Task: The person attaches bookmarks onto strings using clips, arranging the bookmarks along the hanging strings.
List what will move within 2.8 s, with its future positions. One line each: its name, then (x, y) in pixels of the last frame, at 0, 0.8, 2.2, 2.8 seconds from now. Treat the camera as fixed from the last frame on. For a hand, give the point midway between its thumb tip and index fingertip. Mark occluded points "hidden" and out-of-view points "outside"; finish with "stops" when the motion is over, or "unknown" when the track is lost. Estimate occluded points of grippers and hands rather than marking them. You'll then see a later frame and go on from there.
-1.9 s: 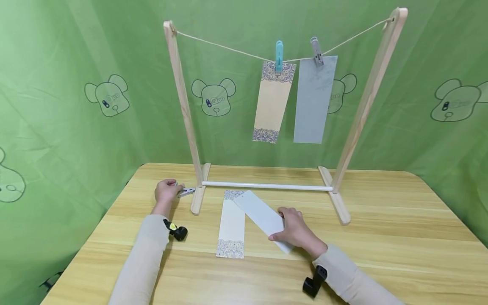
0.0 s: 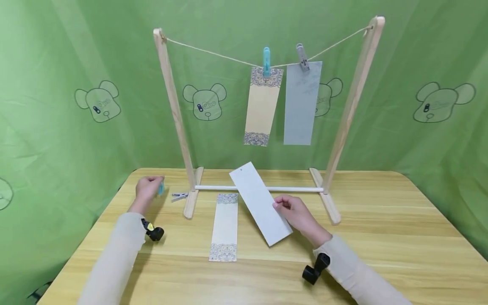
plain pale blue bookmark: (261, 203) (244, 171) (229, 125) (235, 110)
teal clothespin: (161, 188) (174, 162) (204, 86) (216, 51)
left hand: (175, 177) (185, 152) (213, 76) (222, 39)
right hand: (285, 203) (269, 176) (254, 138) (259, 126)

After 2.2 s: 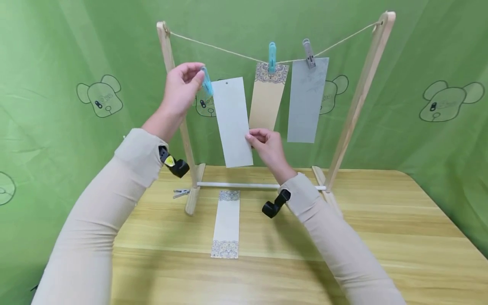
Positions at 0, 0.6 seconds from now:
plain pale blue bookmark: (233, 122) (238, 107)
teal clothespin: (207, 82) (221, 46)
left hand: (217, 72) (226, 33)
right hand: (258, 136) (262, 124)

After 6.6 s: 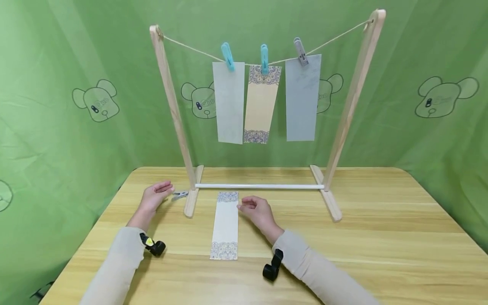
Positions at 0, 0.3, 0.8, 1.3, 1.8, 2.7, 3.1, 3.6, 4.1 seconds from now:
cream bookmark with patterned ends: (226, 225) (226, 225) (225, 224) (226, 223) (221, 221) (230, 215) (225, 201) (223, 183) (215, 162)
gray clothespin: (181, 195) (181, 195) (180, 195) (180, 195) (180, 194) (169, 185) (165, 174) (162, 153) (171, 128)
left hand: (185, 185) (186, 189) (188, 191) (188, 192) (188, 193) (178, 181) (174, 167) (172, 145) (182, 121)
right hand: (252, 203) (248, 207) (244, 216) (243, 219) (242, 218) (251, 207) (249, 198) (248, 183) (242, 166)

